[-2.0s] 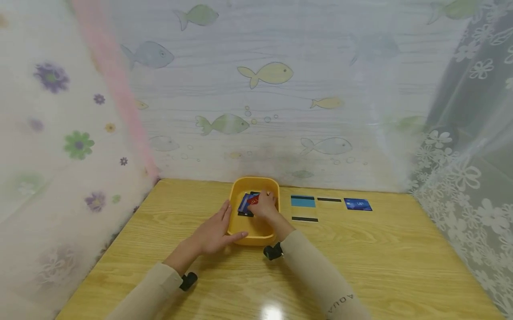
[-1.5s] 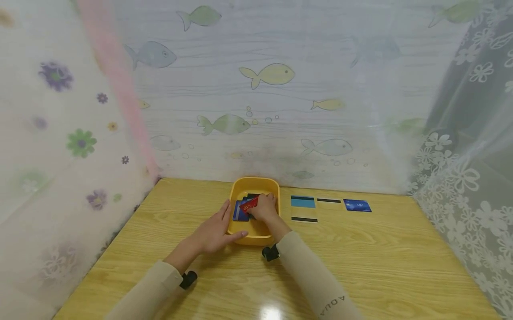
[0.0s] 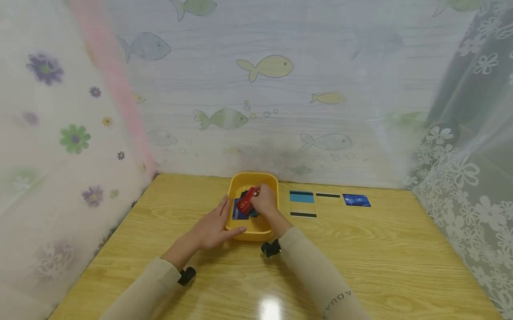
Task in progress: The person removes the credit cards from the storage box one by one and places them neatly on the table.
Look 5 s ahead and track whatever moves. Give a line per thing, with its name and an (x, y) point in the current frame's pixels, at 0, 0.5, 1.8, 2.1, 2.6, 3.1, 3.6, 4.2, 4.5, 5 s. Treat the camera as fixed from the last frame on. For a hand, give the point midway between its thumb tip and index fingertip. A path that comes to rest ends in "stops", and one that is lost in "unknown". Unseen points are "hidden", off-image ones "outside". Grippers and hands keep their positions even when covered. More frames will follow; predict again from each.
red VIP card: (247, 200) (248, 201) (262, 213) (267, 213) (273, 216) (276, 216) (294, 210) (319, 208) (325, 207) (333, 210)
right hand: (251, 194) (250, 193) (263, 203) (268, 204) (276, 206) (279, 211) (299, 206) (322, 202) (328, 203) (336, 205)

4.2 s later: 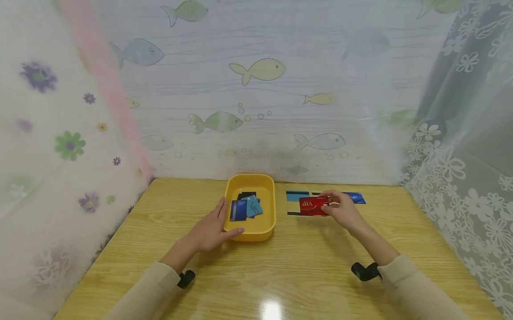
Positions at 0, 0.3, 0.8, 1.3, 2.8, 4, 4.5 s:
red VIP card: (314, 206) (320, 206) (328, 208) (331, 209) (328, 211) stops
right hand: (317, 201) (323, 202) (331, 203) (334, 205) (330, 208) (331, 206) (322, 202)

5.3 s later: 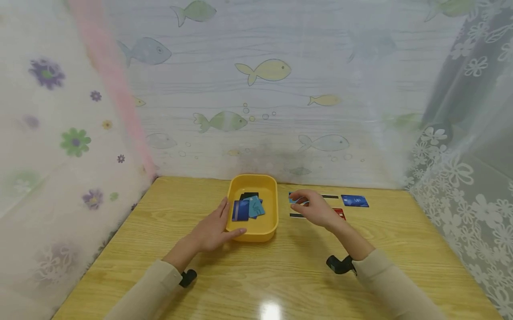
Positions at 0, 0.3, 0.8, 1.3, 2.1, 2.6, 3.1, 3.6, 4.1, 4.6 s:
dark blue card with silver stripe: (240, 211) (240, 211) (240, 211) (240, 211) (240, 210) (242, 208) (243, 208) (245, 204) (250, 207) (256, 212)
right hand: (287, 202) (274, 202) (253, 202) (240, 204) (238, 206) (240, 208) (244, 203) (244, 197) (248, 197) (254, 202)

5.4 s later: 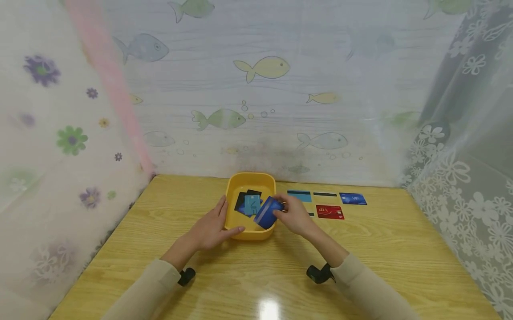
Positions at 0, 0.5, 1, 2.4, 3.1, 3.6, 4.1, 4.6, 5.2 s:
dark blue card with silver stripe: (268, 212) (274, 212) (275, 213) (339, 208) (358, 209) (361, 211) (359, 211) stops
right hand: (269, 205) (275, 208) (278, 209) (342, 203) (361, 205) (365, 205) (362, 206) stops

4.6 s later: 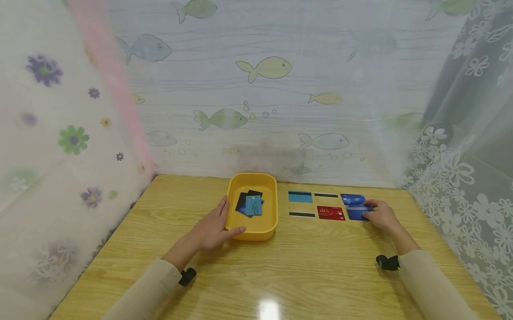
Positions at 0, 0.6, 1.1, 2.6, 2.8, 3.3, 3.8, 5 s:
right hand: (361, 209) (360, 210) (361, 211) (321, 199) (313, 197) (295, 198) (277, 202) (246, 204)

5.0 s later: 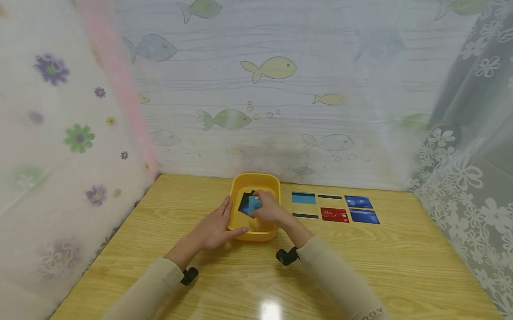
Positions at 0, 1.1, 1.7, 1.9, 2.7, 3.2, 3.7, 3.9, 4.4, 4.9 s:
light blue patterned card: (254, 205) (249, 205) (250, 205) (250, 206) (249, 206) (249, 203) (252, 204) (254, 206) (258, 208) (266, 210)
right hand: (249, 204) (246, 202) (248, 204) (249, 202) (251, 197) (248, 194) (251, 195) (252, 196) (256, 199) (264, 201)

